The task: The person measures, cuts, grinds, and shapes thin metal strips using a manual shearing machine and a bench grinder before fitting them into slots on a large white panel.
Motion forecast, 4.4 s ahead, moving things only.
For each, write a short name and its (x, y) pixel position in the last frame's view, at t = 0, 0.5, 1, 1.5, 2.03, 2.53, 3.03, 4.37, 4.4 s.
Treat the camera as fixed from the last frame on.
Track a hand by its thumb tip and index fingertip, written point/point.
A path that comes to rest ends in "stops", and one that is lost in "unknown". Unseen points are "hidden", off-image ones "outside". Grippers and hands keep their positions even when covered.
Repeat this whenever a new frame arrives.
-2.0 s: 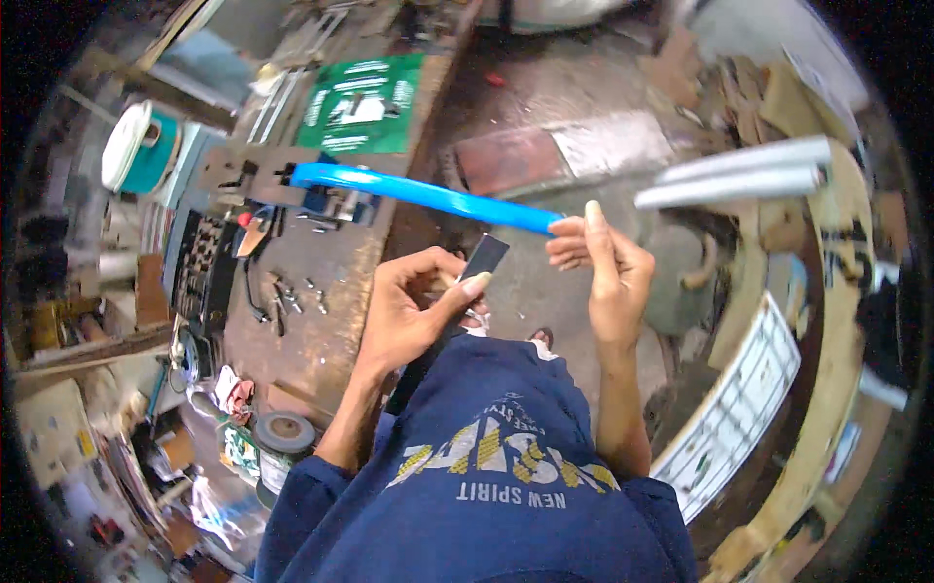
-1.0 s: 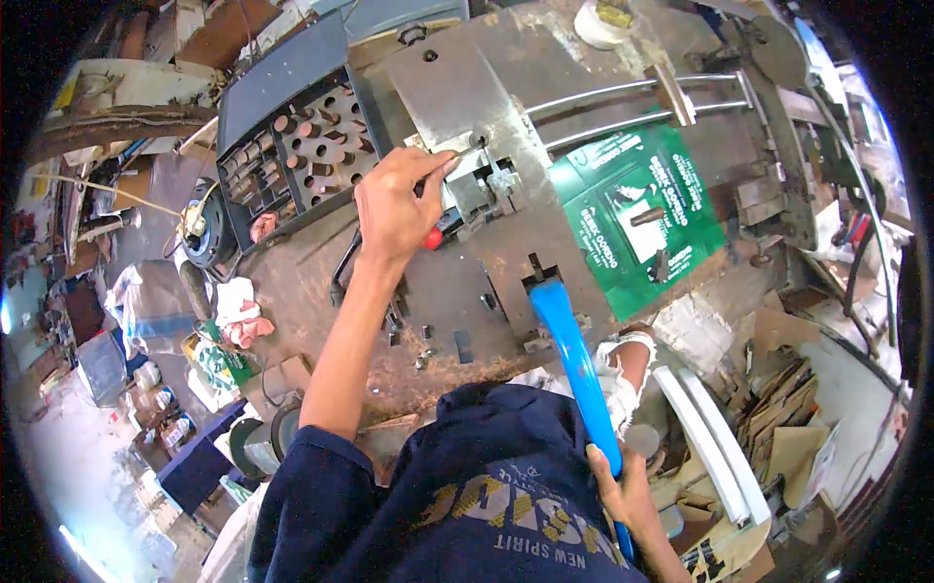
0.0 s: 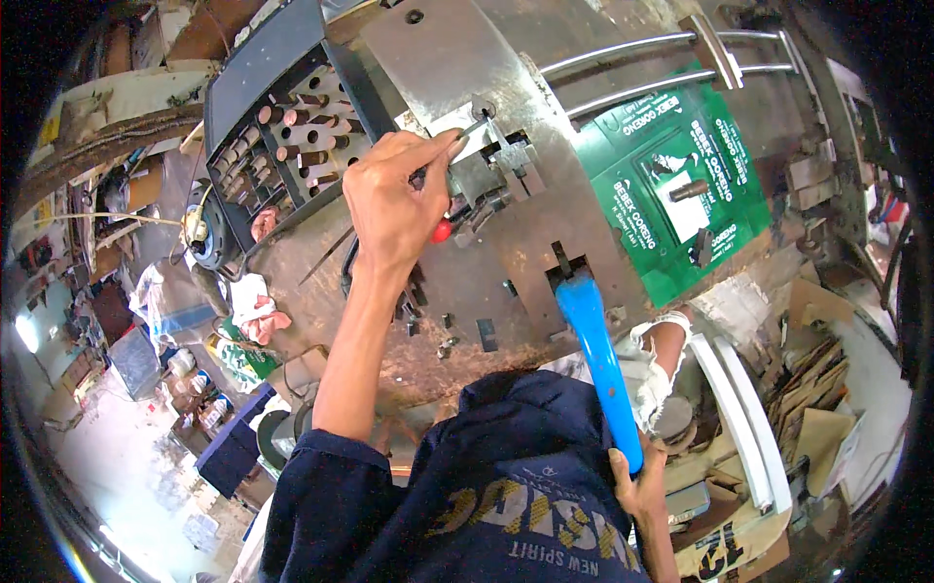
long dark metal strip: (430, 168) (429, 169) (436, 170) (440, 174) (435, 196) (618, 474) (657, 574) (602, 527) (600, 526)
left hand: (450, 147)/(449, 131) (447, 147)/(451, 131) (453, 154)/(457, 136) (458, 158)/(457, 141) (436, 200)/(456, 163) (587, 458)/(648, 490) (633, 567)/outside (597, 526)/(598, 529) (598, 524)/(598, 529)
right hand: (608, 456)/(637, 431) (607, 457)/(635, 436) (605, 450)/(626, 431) (607, 445)/(618, 433) (607, 436)/(618, 430) (629, 449)/(675, 421) (669, 570)/(689, 574) (534, 550)/(541, 549) (530, 550)/(537, 548)

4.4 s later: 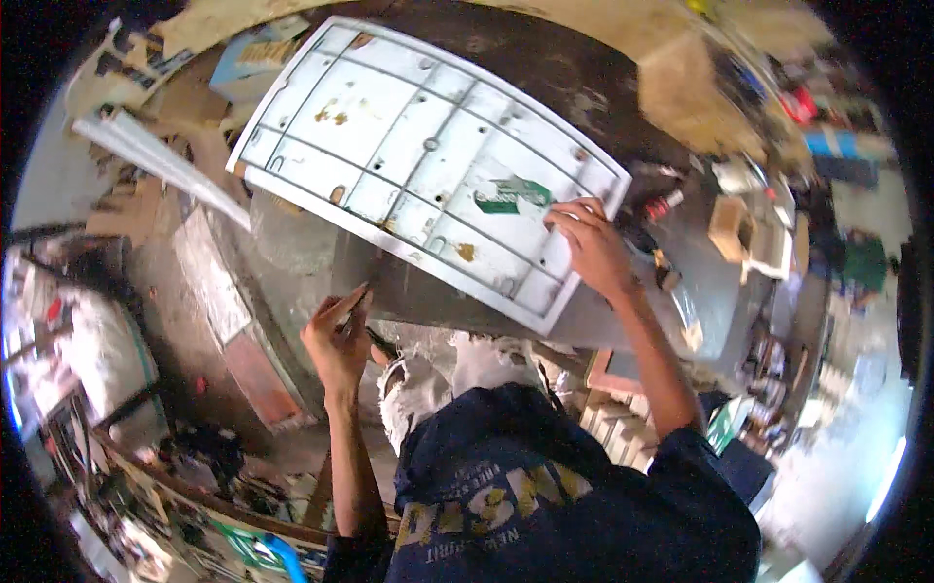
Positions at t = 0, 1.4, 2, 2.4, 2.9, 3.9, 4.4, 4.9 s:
blue bender lever: (283, 554) (283, 554) (283, 554) (283, 554) (283, 554) (283, 554) (283, 554) (299, 538)
long dark metal strip: (347, 315) (376, 244) (375, 245) (372, 248) (373, 252) (243, 463) outside outside
small pointed marking blade: (499, 207) (517, 225) (434, 193) (417, 197) (410, 197) (368, 399) hidden hidden
left hand: (356, 307)/(362, 283) (390, 247)/(389, 204) (387, 238)/(391, 202) (391, 236)/(390, 202) (393, 236)/(391, 204) (193, 477)/(162, 464) outside outside
right hand: (570, 229)/(553, 219) (519, 247)/(511, 230) (440, 201)/(448, 193) (421, 208)/(426, 201) (414, 207)/(420, 204) (287, 452)/(281, 432) outside (295, 539)/(304, 519)

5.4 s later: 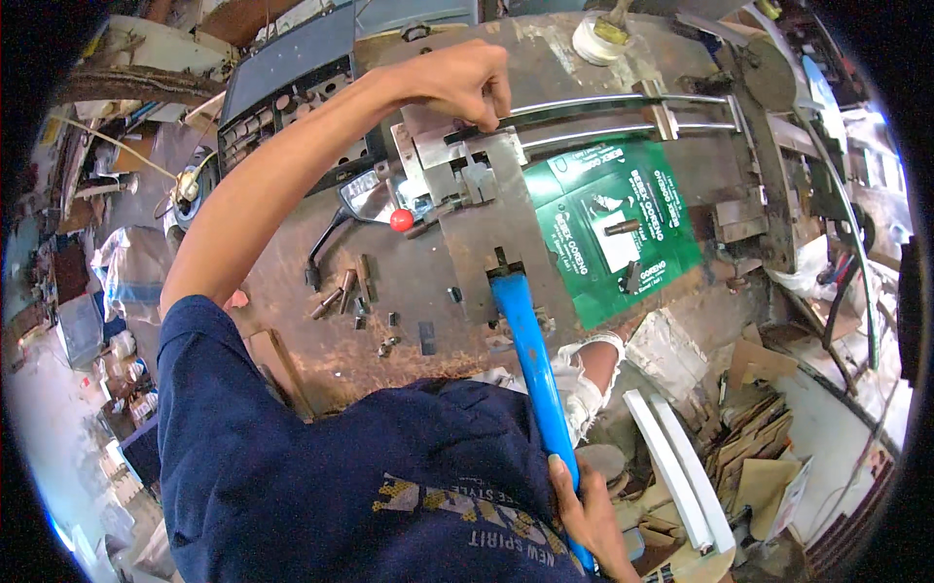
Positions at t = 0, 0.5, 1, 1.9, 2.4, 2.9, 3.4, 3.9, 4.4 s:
blue bender lever: (543, 396) (544, 390) (544, 392) (543, 391) (538, 400) (542, 398) (529, 383) (558, 444) (558, 444)
long dark metal strip: (562, 112) (549, 124) (549, 124) (552, 119) (550, 126) (552, 146) (553, 15) (573, 518) (558, 578)
left hand: (480, 117)/(503, 111) (481, 126)/(477, 119) (481, 129)/(486, 127) (488, 128)/(509, 117) (482, 137)/(504, 128) (486, 138)/(507, 132) (499, 88)/(497, 75) (568, 509)/(578, 488) outside/(542, 575)
right hand: (555, 457)/(561, 467) (547, 465)/(559, 462) (547, 466)/(569, 454) (548, 461)/(563, 449) (539, 460)/(557, 452) (543, 454)/(552, 453) (539, 436)/(542, 437) (533, 557)/(597, 564) outside

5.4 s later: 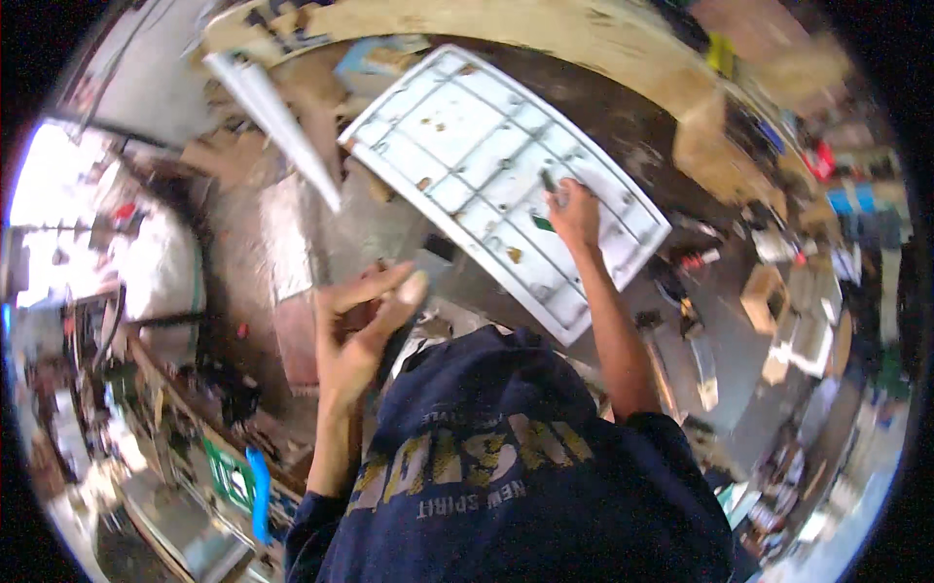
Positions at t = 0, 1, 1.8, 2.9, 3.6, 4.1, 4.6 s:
long dark metal strip: (404, 321) (428, 302) (421, 310) (130, 358) (110, 323) (127, 422) (143, 422)
small pointed marking blade: (552, 185) (497, 266) (477, 275) hidden hidden hidden hidden
long rusty shear lever: (119, 339) (119, 339) (119, 339) (119, 339) (119, 339) (130, 331) (95, 355)
left hand: (413, 296)/(400, 260) (455, 282)/(444, 304) (440, 294)/(429, 309) (118, 329)/(126, 323) (107, 324)/(111, 318) (124, 418)/(125, 420) (133, 407)/(136, 409)
right hand: (546, 194)/(561, 185) (546, 282)/(517, 254) (534, 295)/(487, 267) (118, 298)/(102, 298) (93, 292)/(81, 292) (118, 321)/(121, 313) (81, 332)/(76, 315)

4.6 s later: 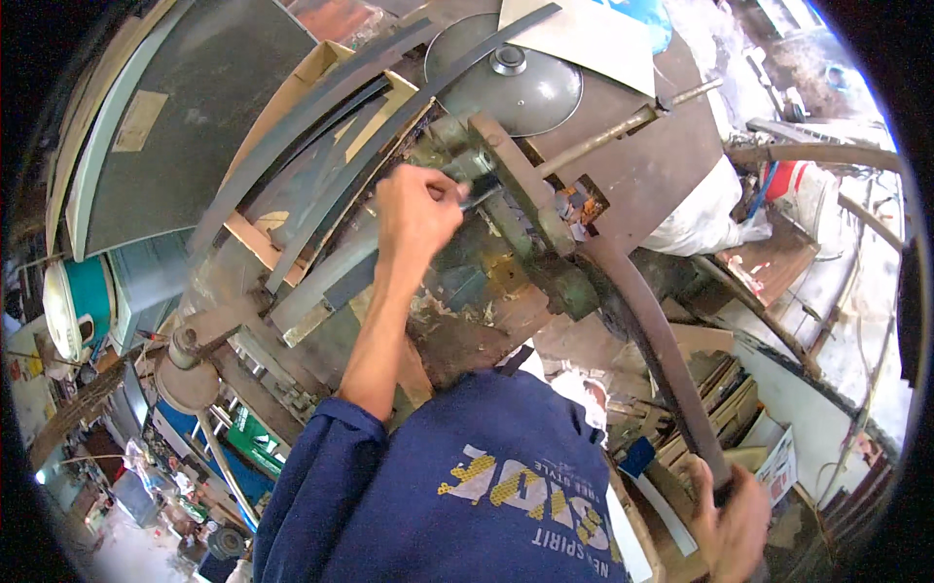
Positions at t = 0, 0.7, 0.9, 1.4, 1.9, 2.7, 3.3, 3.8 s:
long dark metal strip: (401, 240) (414, 217) (417, 215) (418, 214) (414, 211) (407, 207) (377, 185) (418, 93)
long rusty shear lever: (668, 364) (668, 362) (668, 368) (665, 374) (618, 372) (601, 362) stops
small bent metal piece: hidden hidden hidden hidden hidden hidden (667, 259) (692, 507)
left hand: (462, 190)/(452, 190) (438, 209)/(456, 180) (439, 211)/(460, 182) (438, 210)/(462, 183) (438, 211)/(459, 192) (443, 208)/(446, 176) (395, 210)/(382, 187) (478, 94)/(451, 78)
right hand: (700, 474)/(728, 478) (712, 469)/(748, 465) (704, 488)/(740, 482) (700, 480)/(718, 495) (610, 417)/(624, 396) (518, 176)/(516, 157) (669, 269)/(672, 259) (682, 510)/(694, 512)

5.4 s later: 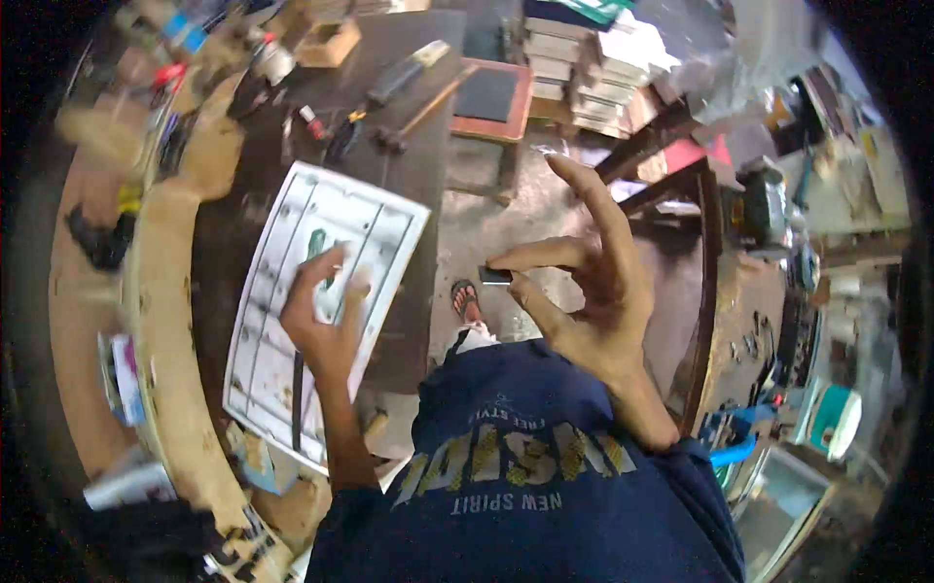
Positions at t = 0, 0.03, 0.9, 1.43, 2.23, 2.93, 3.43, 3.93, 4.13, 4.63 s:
small bent metal piece: (495, 275) (509, 264) (800, 307) (813, 364) (750, 393) (440, 205) (417, 176) (414, 162) (413, 161) (399, 155)
wooden-handled hammer: (423, 112) (423, 112) (423, 112) (423, 112) (423, 112) (423, 112) (447, 125) (424, 137) (420, 137) (440, 131)
left hand: (358, 288)/(334, 265) (400, 264)/(378, 230) (788, 301)/(795, 292) (804, 354)/(815, 351) (749, 385)/(747, 391) (457, 211)/(437, 201) (435, 173)/(408, 168) (457, 170)/(430, 167) (458, 168)/(430, 167) (424, 181)/(401, 175)
right hand: (523, 286)/(574, 167) (531, 272)/(586, 150) (801, 311)/(838, 312) (810, 368)/(834, 392) (760, 396)/(753, 405) (429, 126)/(415, 112) (465, 131)/(460, 125) (445, 142)/(441, 135) (442, 141)/(434, 131) (462, 142)/(451, 128)

